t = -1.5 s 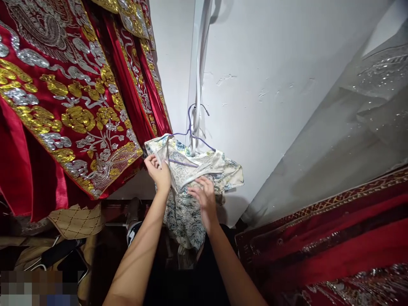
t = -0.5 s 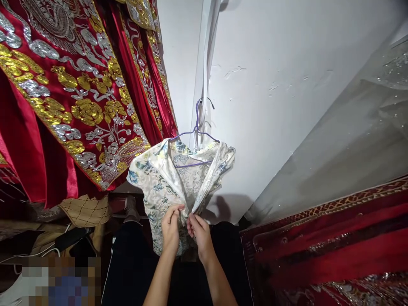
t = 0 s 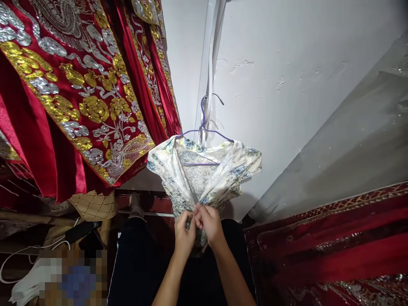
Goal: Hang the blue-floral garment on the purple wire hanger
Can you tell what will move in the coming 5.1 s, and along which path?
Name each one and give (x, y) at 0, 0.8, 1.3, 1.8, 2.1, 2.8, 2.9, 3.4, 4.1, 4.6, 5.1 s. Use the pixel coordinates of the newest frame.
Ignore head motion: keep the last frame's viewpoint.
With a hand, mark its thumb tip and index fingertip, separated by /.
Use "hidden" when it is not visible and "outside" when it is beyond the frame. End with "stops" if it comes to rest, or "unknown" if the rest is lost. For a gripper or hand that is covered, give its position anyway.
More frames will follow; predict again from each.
blue-floral garment: (198, 185) (199, 182) (198, 183) (190, 186) (203, 189) (203, 238) (204, 246) (204, 226) (191, 206) (199, 201) (198, 203)
purple wire hanger: (203, 133) (203, 133) (203, 133) (203, 133) (203, 133) (203, 133) (203, 133) (203, 133) (203, 133) (203, 133) (217, 139)
left hand: (194, 216)/(195, 221) (190, 161)/(189, 147) (193, 149)/(194, 150) unknown
right hand: (197, 201)/(195, 213) (205, 155)/(201, 165) (198, 165)/(197, 175) (199, 212)/(199, 226) (207, 210)/(204, 224) (211, 202)/(199, 218) (202, 210)/(199, 219) (210, 203)/(204, 207) (221, 177)/(218, 177) (239, 181)/(242, 182) (230, 188)/(236, 190)

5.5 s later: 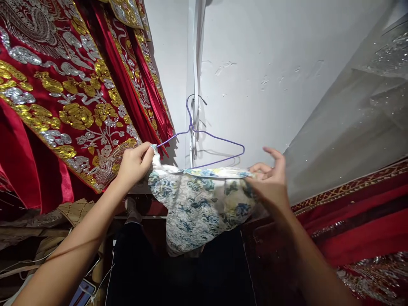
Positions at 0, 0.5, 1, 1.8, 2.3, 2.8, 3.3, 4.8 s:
blue-floral garment: (199, 202) (196, 189) (196, 191) (188, 196) (198, 248) (194, 189) (193, 190) (190, 184)
purple wire hanger: (193, 139) (187, 133) (190, 133) (161, 125) (195, 193) (215, 117) (197, 128) (199, 134)
left hand: (152, 151)/(148, 161) (146, 146)/(142, 156) (146, 148)/(148, 143) (160, 130)/(159, 135) (230, 171)/(238, 179) (148, 113)/(171, 119) (158, 173)/(151, 163) (192, 223)/(191, 217)
right hand: (244, 176)/(261, 148) (248, 153)/(244, 160) (246, 146)/(239, 147) (218, 145)/(214, 148) unknown

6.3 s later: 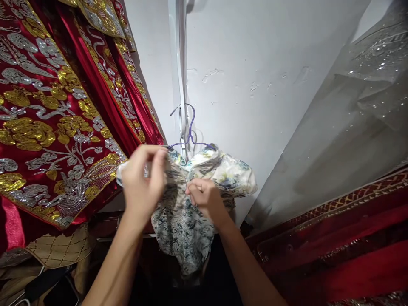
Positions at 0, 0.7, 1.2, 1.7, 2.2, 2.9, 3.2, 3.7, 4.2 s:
blue-floral garment: (188, 204) (194, 202) (192, 240) (188, 262) (192, 266) (177, 219) (180, 223) (179, 221) (171, 227)
purple wire hanger: (190, 143) (190, 143) (190, 143) (190, 143) (190, 143) (190, 143) (190, 143) (197, 151) (193, 153)
left hand: (161, 154)/(165, 155) (147, 201)/(150, 203) (172, 219)/(176, 225) (183, 229)/(194, 210) (180, 250)/(185, 243) (137, 208)/(136, 212) (129, 210)/(127, 217) (116, 195)/(129, 179) (122, 169)/(131, 156)
right hand: (189, 186)/(189, 199) (204, 230)/(204, 249) (195, 238)/(194, 256) (186, 220)/(182, 233) (190, 230)/(182, 230) (204, 179)/(199, 163) (207, 185)/(200, 183) (224, 191)/(223, 194) (215, 202)/(213, 203)

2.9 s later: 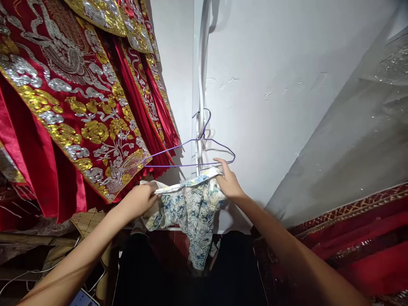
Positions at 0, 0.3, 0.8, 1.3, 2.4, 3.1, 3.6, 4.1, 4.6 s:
blue-floral garment: (193, 208) (195, 212) (196, 208) (190, 211) (218, 210) (163, 264) (192, 200) (194, 202) (186, 200)
purple wire hanger: (200, 146) (200, 146) (213, 150) (210, 152) (217, 129) (168, 199) (199, 121) (196, 142) (196, 142)
left hand: (160, 195)/(158, 199) (152, 196)/(150, 202) (145, 183)/(154, 171) (152, 161)/(158, 152) (173, 142)/(171, 133) (171, 173)/(168, 201) (151, 170)/(165, 167) (179, 204)/(174, 201) (178, 219)/(177, 213)
right hand: (218, 176)/(214, 161) (220, 181)/(213, 179) (237, 187)/(235, 189) (227, 195)/(226, 197) (253, 144)/(238, 157) (203, 209)/(193, 172) (222, 151)/(226, 123) (210, 194)/(197, 173) (198, 221)/(194, 234)

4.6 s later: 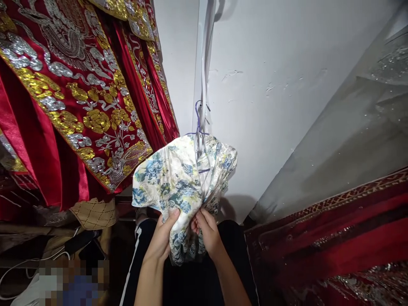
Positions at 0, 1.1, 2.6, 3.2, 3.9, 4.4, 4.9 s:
blue-floral garment: (186, 191) (190, 184) (190, 180) (187, 186) (200, 195) (215, 202) (206, 216)
left hand: (178, 209)/(176, 203) (189, 217)/(188, 209) (175, 140)/(177, 141) (183, 151)/(184, 153) (155, 198)/(156, 198) (219, 228)/(226, 233) (190, 215)/(182, 221)

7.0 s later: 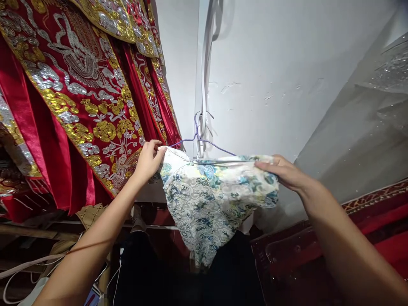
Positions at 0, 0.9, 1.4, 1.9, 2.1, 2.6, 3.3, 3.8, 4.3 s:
blue-floral garment: (207, 200) (204, 201) (167, 241) (196, 198) (194, 204) (193, 201) (191, 200) (199, 194) (198, 193)
purple wire hanger: (196, 141) (171, 147) (184, 178) (204, 130) (203, 146) stops
left hand: (167, 149)/(166, 147) (177, 147)/(175, 155) (203, 164)/(213, 180) (178, 197)/(178, 190) (181, 216)/(178, 207) (181, 235)/(178, 220) (177, 229)/(173, 218) (193, 232)/(193, 229) (199, 236)/(197, 245)
right hand: (251, 160)/(250, 167) (251, 170)/(223, 183) (203, 201)/(222, 166) (221, 171)/(231, 138) (215, 194)/(217, 168) (199, 223)/(203, 238) (194, 220)/(197, 235) (189, 228)/(188, 241) (207, 179)/(204, 186)

